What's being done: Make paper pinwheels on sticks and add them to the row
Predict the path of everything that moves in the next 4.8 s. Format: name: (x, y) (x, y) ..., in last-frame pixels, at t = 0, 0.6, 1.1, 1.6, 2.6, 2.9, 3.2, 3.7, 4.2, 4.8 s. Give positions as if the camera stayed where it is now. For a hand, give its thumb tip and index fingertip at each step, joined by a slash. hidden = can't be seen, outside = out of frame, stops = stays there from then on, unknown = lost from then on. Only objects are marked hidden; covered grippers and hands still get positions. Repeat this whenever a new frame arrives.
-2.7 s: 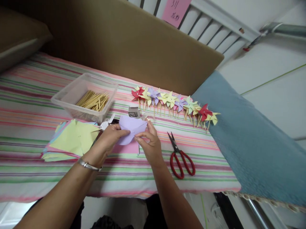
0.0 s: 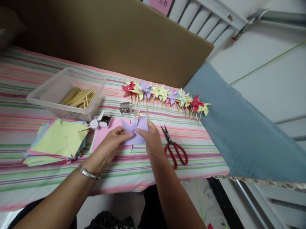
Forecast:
purple paper pinwheel: (134, 130) (129, 131) (129, 131) (116, 122) (126, 129) (125, 129) (127, 130) (130, 135) (133, 137) (128, 130)
left hand: (135, 133)/(134, 128) (131, 129)/(129, 130) (130, 130)/(129, 130) (116, 121)/(113, 121) (128, 130)/(126, 130) (128, 131)/(126, 130) (129, 131)/(125, 133) (129, 137)/(129, 138) (131, 139)/(131, 135) (130, 129)/(130, 128)
right hand: (136, 129)/(138, 121) (131, 129)/(134, 121) (132, 128)/(133, 120) (133, 135)/(126, 127) (129, 131)/(129, 132) (129, 132)/(129, 133) (130, 132)/(130, 132) (133, 136)/(134, 121) (135, 139)/(131, 124) (130, 130)/(134, 121)

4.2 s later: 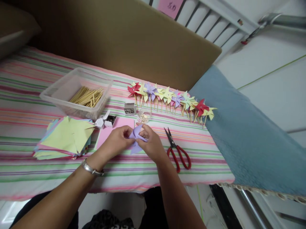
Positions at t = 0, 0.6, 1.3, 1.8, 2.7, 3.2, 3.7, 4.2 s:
purple paper pinwheel: (137, 138) (133, 130) (120, 122) (122, 124) (128, 129) (129, 131) (128, 131) (130, 129)
left hand: (135, 139)/(135, 136) (135, 130)/(134, 129) (124, 121)/(118, 122) (124, 123)/(122, 122) (131, 131)/(129, 130) (132, 131)/(129, 133) (133, 132)/(132, 131) (132, 131)/(131, 129)
right hand: (139, 139)/(135, 124) (135, 130)/(138, 122) (137, 138)/(131, 129) (132, 135)/(129, 135) (133, 132)/(131, 133) (134, 133)/(132, 134) (134, 133)/(132, 133) (133, 132)/(132, 131)

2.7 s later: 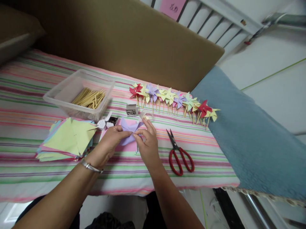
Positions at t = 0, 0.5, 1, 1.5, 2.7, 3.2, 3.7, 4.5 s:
purple paper pinwheel: (130, 131) (131, 132) (131, 133) (132, 130) (48, 90) (54, 87) (64, 90) hidden
left hand: (133, 132)/(131, 131) (134, 133)/(131, 134) (135, 134)/(134, 133) (134, 132)/(134, 131) (53, 90)/(49, 103) (60, 90)/(49, 101) (71, 93)/(60, 102) unknown
right hand: (135, 134)/(134, 135) (136, 134)/(134, 135) (136, 134)/(135, 135) (135, 134)/(134, 133) (110, 122)/(111, 123) (108, 123)/(111, 122) (106, 123)/(110, 119) (101, 123)/(106, 118)

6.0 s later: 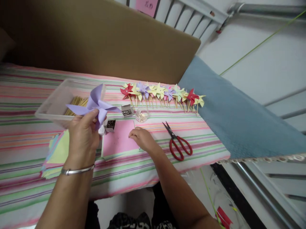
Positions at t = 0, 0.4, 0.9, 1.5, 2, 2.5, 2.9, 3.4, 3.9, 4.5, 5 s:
purple paper pinwheel: (96, 107) (104, 110) (103, 110) (104, 110) (106, 111) (108, 112) (108, 112) (107, 113) (110, 113) (112, 114) (117, 116)
left hand: (101, 110)/(96, 114) (108, 112)/(103, 113) (107, 112)/(103, 111) (109, 112)/(104, 111) (112, 113)/(110, 113) (111, 114)/(108, 114) (112, 114)/(107, 114) (112, 115)/(108, 114) (115, 116)/(110, 117) (116, 116)/(112, 116) (119, 117)/(117, 116)

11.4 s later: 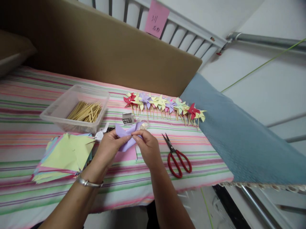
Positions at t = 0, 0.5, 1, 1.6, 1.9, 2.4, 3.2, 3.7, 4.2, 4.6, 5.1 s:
right hand: (134, 135)/(132, 135) (133, 138)/(131, 137) (134, 138)/(134, 140) (133, 139)/(132, 140) (133, 139)/(132, 140) (132, 139)/(132, 139) (136, 138)/(136, 140) stops

